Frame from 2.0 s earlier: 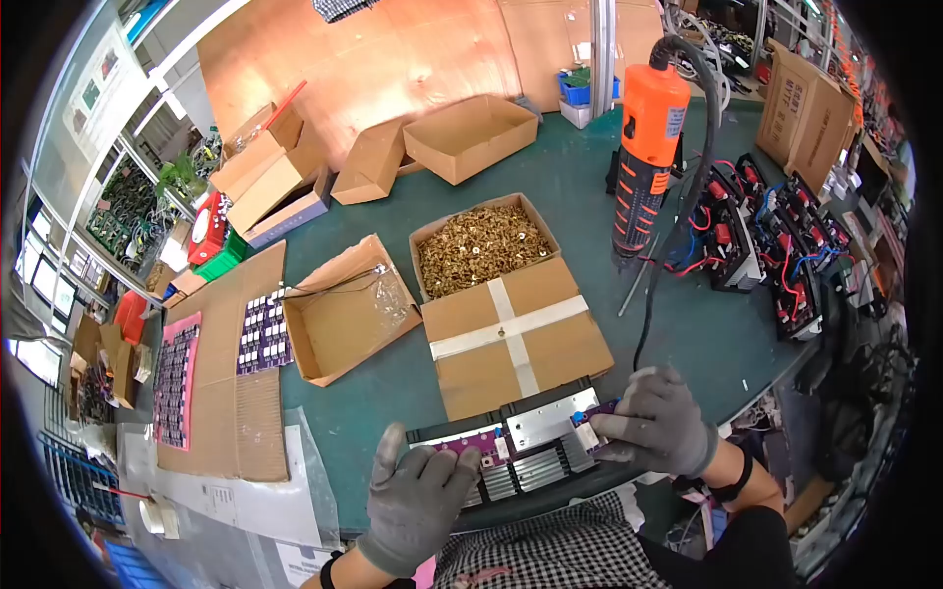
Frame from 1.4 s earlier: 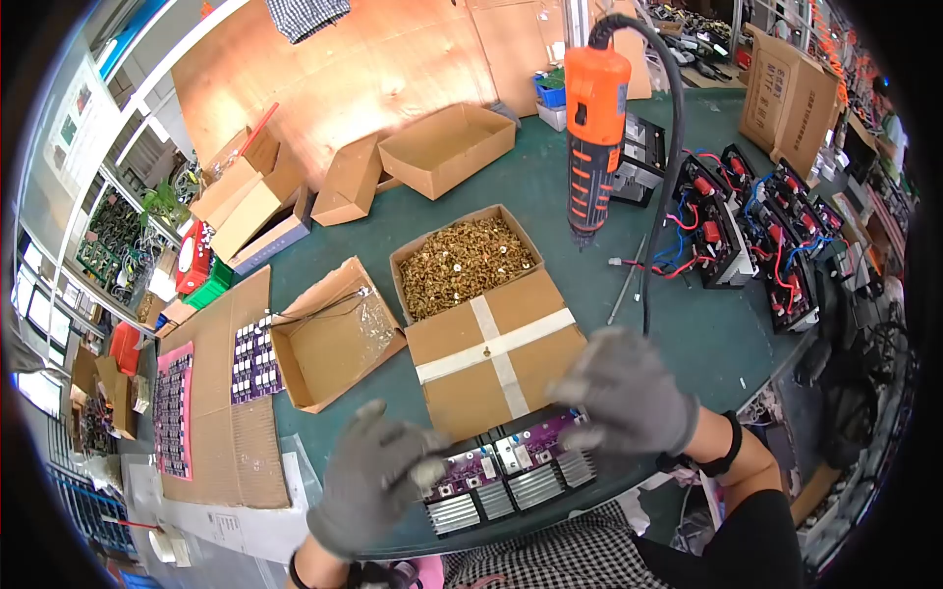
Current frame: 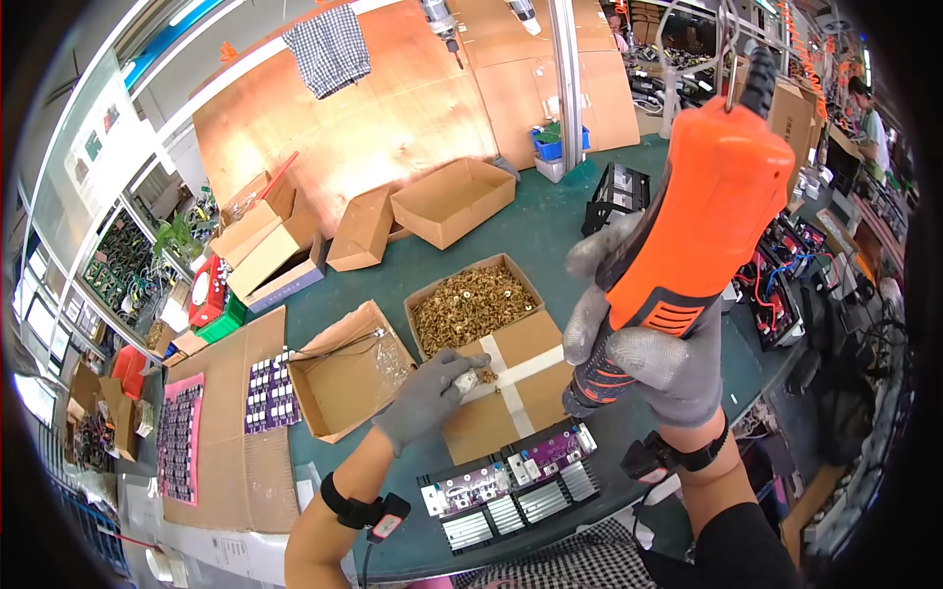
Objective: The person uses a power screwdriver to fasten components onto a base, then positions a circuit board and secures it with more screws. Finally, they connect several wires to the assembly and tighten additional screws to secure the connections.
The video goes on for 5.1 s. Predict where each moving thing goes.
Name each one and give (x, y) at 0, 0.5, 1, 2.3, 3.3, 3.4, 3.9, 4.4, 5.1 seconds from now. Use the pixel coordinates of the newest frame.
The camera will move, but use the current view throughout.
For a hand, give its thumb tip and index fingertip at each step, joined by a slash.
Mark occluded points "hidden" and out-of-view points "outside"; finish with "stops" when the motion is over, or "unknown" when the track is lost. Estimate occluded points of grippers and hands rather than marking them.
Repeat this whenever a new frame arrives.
orange power screwdriver: (681, 250) (667, 363) (585, 373) (432, 385) (628, 323) (618, 331) (614, 372) (621, 394) (499, 369)
black base with heat sinks: (471, 509) (471, 509) (471, 509) (476, 529) (474, 513) stops
left hand: (472, 392)/(486, 366) (468, 466)/(471, 444) (454, 482)/(440, 458) (463, 521)/(429, 480) (442, 432)/(450, 422) (440, 437)/(452, 429) (418, 449)/(443, 442) (421, 469)/(450, 460) (458, 518)/(442, 475)
right hand: (605, 343)/(610, 229) (568, 476)/(584, 266) (449, 443)/(480, 326) (387, 463)/(388, 387) (548, 400)/(572, 245) (540, 403)/(556, 250) (524, 454)/(567, 269) (512, 481)/(565, 300) (425, 443)/(424, 374)

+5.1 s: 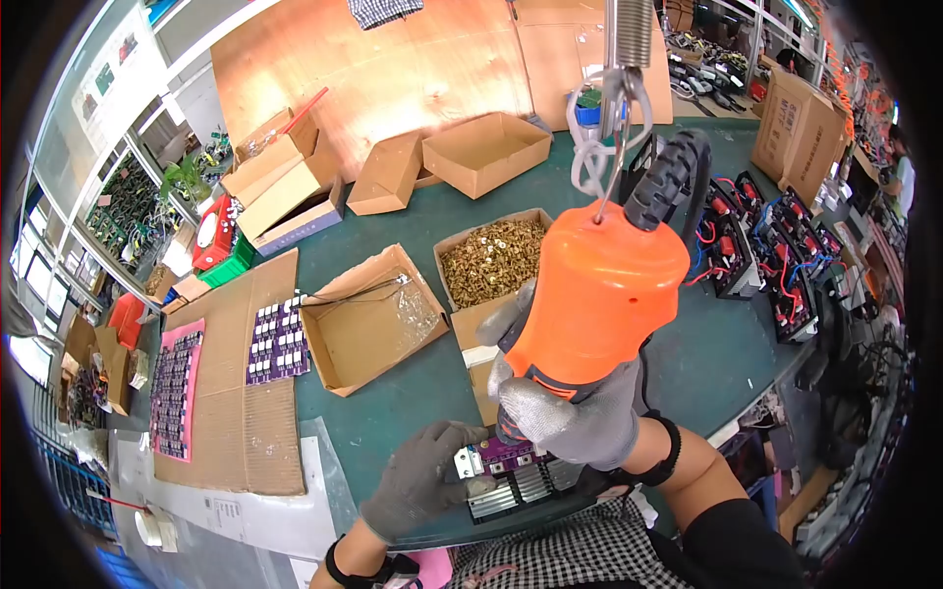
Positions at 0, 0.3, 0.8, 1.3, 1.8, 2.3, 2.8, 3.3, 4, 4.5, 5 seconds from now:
orange power screwdriver: (589, 309) (588, 311) (717, 238) (739, 276) (683, 314) (616, 307) (746, 227) (780, 245) (810, 287) (818, 291) (810, 294)
black base with heat sinks: (504, 482) (507, 481) (511, 471) (511, 471) (516, 479) (512, 479) (526, 475) stops
left hand: (494, 483)/(479, 435) (493, 485)/(484, 437) (503, 343)/(505, 329) (508, 424)/(498, 392) (526, 471)/(499, 406) (524, 477)/(501, 418) (525, 364)/(530, 342) (562, 392)/(564, 363) (576, 412)/(582, 379) (580, 414)/(588, 380) (582, 416)/(587, 385)
right hand: (499, 394)/(514, 308) (487, 399)/(502, 306) (657, 286)/(681, 184) (697, 339)/(689, 196) (577, 377)/(617, 276) (520, 381)/(546, 294) (696, 267)/(701, 176) (755, 294)/(739, 185) (756, 369)/(772, 225) (790, 353)/(784, 227) (742, 354)/(765, 239)

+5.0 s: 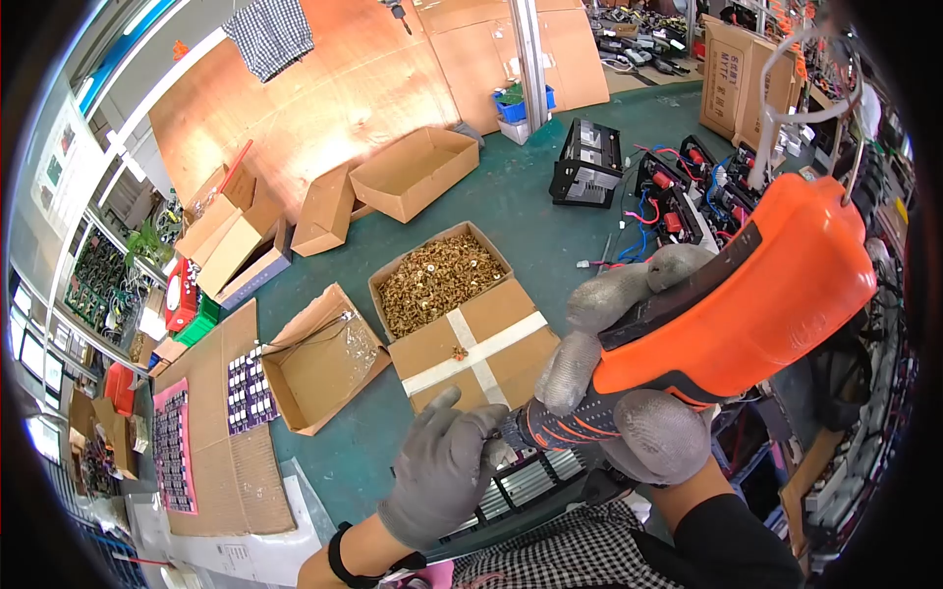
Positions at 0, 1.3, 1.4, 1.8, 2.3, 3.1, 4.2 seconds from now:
orange power screwdriver: (715, 317) (635, 244) (646, 237) (662, 238) (722, 288) (620, 276) (719, 258)
left hand: (500, 443)/(493, 415) (461, 390)/(453, 369) (449, 362)/(442, 350) (438, 362)/(434, 349) (478, 446)/(485, 420) (527, 464)/(505, 426) (501, 416)/(511, 374)
right hand: (593, 413)/(642, 246) (526, 355)/(534, 227) (526, 339)/(550, 205) (567, 308)/(601, 191) (646, 398)/(656, 209) (536, 359)/(552, 269) (655, 336)/(662, 184)

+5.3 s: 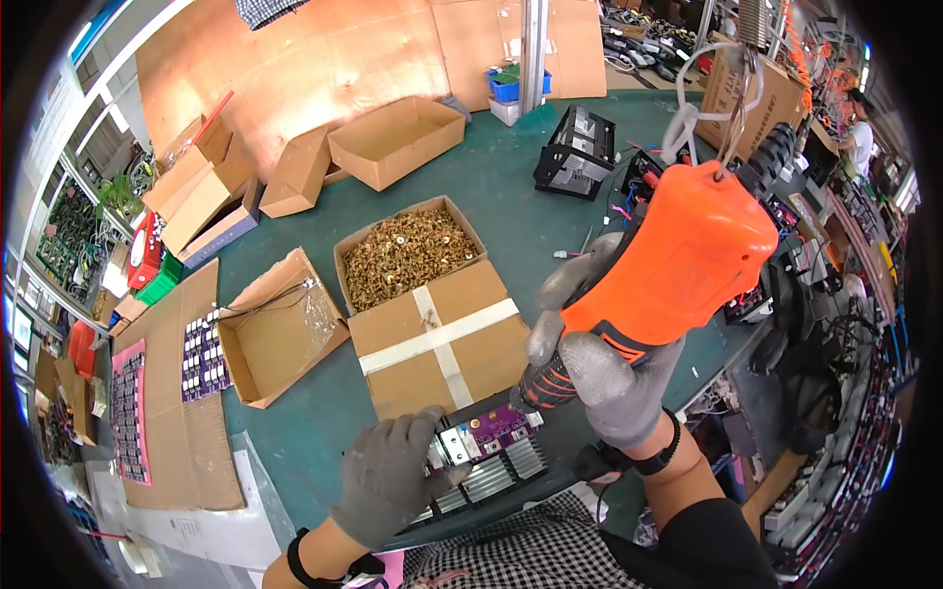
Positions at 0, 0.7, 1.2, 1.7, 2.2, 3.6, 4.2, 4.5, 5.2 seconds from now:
orange power screwdriver: (663, 280) (613, 282) (601, 311) (561, 311) (389, 401) (358, 382) (258, 414) (300, 421) (294, 310)
black base with heat sinks: (446, 486) (439, 494) (438, 493) (433, 495) (403, 492) stops
left hand: (470, 475)/(433, 418) (471, 474)/(433, 421) (468, 475)/(434, 421) (462, 473)/(433, 421) (416, 493)/(365, 430) (407, 488)/(366, 441) (405, 490)/(364, 442) (403, 486)/(365, 442) (406, 500)/(352, 430)
right hand: (554, 345)/(573, 277) (525, 352)/(530, 271) (504, 376)/(499, 309) (482, 375)/(492, 292) (384, 433)/(390, 334) (339, 425)/(379, 302) (288, 458)/(285, 327) (288, 463)/(303, 343) (373, 359)/(380, 226)

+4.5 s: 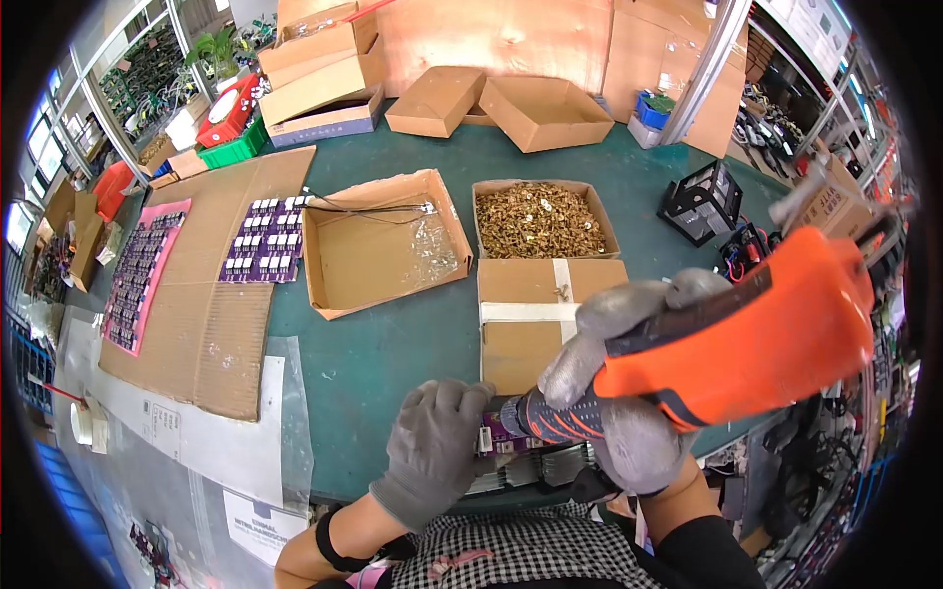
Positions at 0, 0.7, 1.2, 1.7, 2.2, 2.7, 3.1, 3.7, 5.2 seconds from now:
orange power screwdriver: (715, 346) (695, 228) (757, 214) stops
black base with heat sinks: (501, 456) (504, 456) (523, 445) (526, 390) stops
black base with heat sinks: (570, 459) (570, 459) (635, 438) (619, 375) (613, 383) stops
narrow purple circuit board: (576, 426) (576, 426) (636, 414) hidden hidden hidden hidden hidden hidden
purple circuit board with wires: hidden hidden hidden hidden hidden (128, 551) (133, 544) (115, 529) (551, 398)
left hand: (501, 451)/(487, 395) (508, 467)/(491, 379) (522, 478)/(499, 394) (496, 471)/(521, 452) (353, 512)/(326, 472) (137, 537)/(110, 543) (147, 533)/(115, 531) (169, 553)/(93, 462) (543, 515)/(548, 469)
right hand: (592, 403)/(662, 271) (662, 310)/(707, 203) (666, 460)/(681, 397) (611, 447)/(614, 430) (596, 467)/(588, 463) (549, 477)/(533, 472) (517, 501)/(501, 496) (333, 585)/(292, 566) (620, 383)/(623, 381)

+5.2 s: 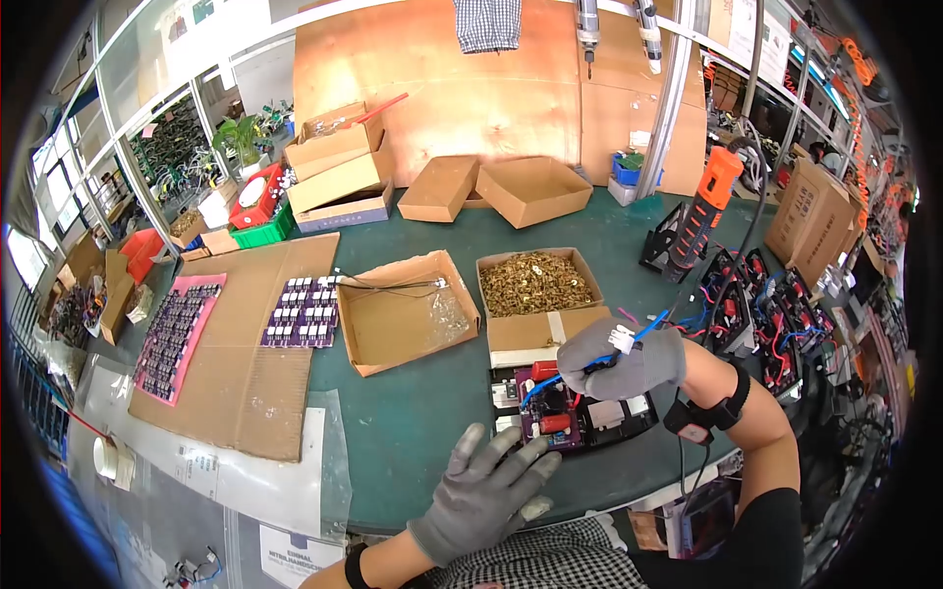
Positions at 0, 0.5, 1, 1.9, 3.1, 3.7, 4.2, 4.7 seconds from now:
purple circuit board with wires: (189, 570) (189, 570) (189, 570) (207, 499) (315, 366) (710, 405) (622, 406) (613, 402)
left hand: (551, 501)/(550, 461) (546, 489)/(543, 448) (315, 513)/(267, 479) (162, 520)/(163, 513) (310, 412)/(338, 356) (602, 504)/(558, 414) (425, 417)/(387, 368) (362, 393)/(346, 368)
right hand: (593, 383)/(595, 381) (574, 386)/(569, 385) (713, 325)/(698, 287) (561, 481)/(521, 455) (386, 391)/(393, 356) (822, 333)/(794, 314) (633, 378)/(623, 362) (614, 373)/(603, 361)

